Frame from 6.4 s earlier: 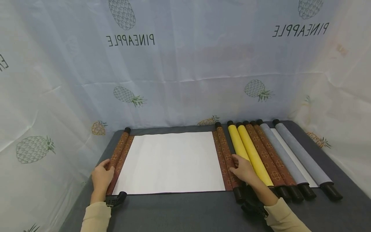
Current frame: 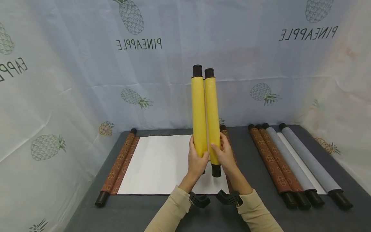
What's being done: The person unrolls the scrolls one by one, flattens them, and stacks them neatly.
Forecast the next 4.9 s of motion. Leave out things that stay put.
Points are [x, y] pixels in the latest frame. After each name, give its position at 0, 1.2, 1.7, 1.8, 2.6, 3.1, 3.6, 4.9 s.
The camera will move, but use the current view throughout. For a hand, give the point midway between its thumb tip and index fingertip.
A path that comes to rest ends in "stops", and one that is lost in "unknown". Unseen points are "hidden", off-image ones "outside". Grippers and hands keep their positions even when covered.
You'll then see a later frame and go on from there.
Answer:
left hand: [201, 143] [203, 145] [203, 144] [202, 144] [196, 141] [196, 142] [197, 142] [192, 142]
right hand: [215, 137] [219, 143] [221, 141] [221, 140] [227, 137] stops

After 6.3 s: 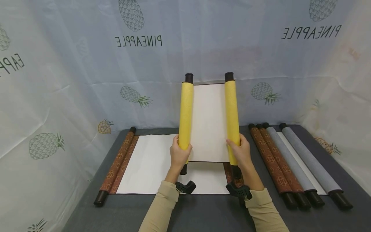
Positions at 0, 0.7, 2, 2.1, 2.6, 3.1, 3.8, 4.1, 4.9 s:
left hand: [186, 141] [181, 140] [188, 141] [188, 141] [184, 140] [182, 141] [179, 140] [177, 137] [175, 140]
right hand: [231, 138] [231, 137] [235, 138] [236, 138] [239, 138] [240, 138] [243, 136] [246, 134] [248, 134]

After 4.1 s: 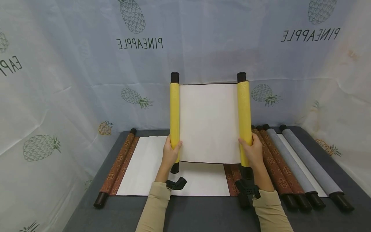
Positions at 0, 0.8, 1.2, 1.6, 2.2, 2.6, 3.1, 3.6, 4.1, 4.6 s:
left hand: [177, 138] [176, 141] [174, 144] [179, 146] [176, 145] [173, 143] [172, 143] [170, 142] [168, 143] [165, 140]

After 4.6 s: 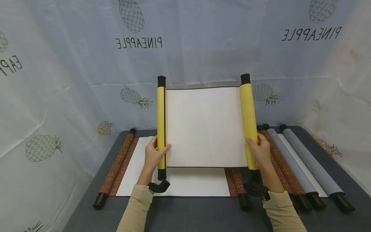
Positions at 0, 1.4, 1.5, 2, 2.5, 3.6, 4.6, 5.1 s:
left hand: [165, 140] [166, 144] [165, 144] [161, 141] [159, 140] [154, 139] stops

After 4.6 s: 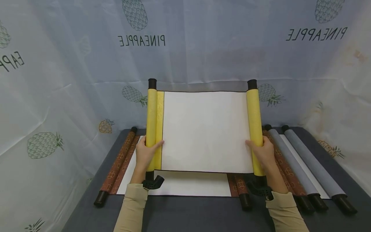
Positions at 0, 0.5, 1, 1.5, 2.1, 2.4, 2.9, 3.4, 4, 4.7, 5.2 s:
left hand: [157, 140] [155, 138] [153, 138] [149, 137] [149, 137] [150, 137] [150, 138] [149, 137] stops
right hand: [255, 139] [253, 141] [254, 140] [255, 138] [259, 139] [258, 140] [258, 139] [259, 139] [259, 139] [260, 138] [263, 139]

